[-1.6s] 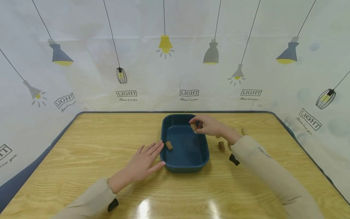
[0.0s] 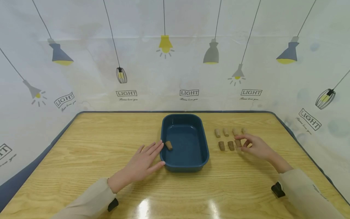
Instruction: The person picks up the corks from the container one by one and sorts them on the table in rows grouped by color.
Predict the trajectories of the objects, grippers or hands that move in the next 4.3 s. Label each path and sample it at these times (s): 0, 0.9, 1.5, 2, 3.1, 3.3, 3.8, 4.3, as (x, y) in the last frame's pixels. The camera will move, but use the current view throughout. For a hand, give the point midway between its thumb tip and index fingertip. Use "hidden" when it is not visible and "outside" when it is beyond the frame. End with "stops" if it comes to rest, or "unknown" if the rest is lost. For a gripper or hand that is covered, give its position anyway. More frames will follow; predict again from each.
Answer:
right hand: (234, 141) (237, 143) (237, 143) (239, 143) (223, 124) (208, 119) (179, 122) (170, 131)

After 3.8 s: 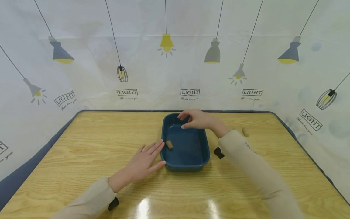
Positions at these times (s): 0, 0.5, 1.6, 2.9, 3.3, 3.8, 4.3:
dark brown cork: (170, 145) (170, 145) (169, 145) (180, 131) (191, 131) (209, 132) (229, 138)
right hand: (180, 122) (170, 130) (170, 144) (179, 131) (190, 132) (207, 133) (225, 137)

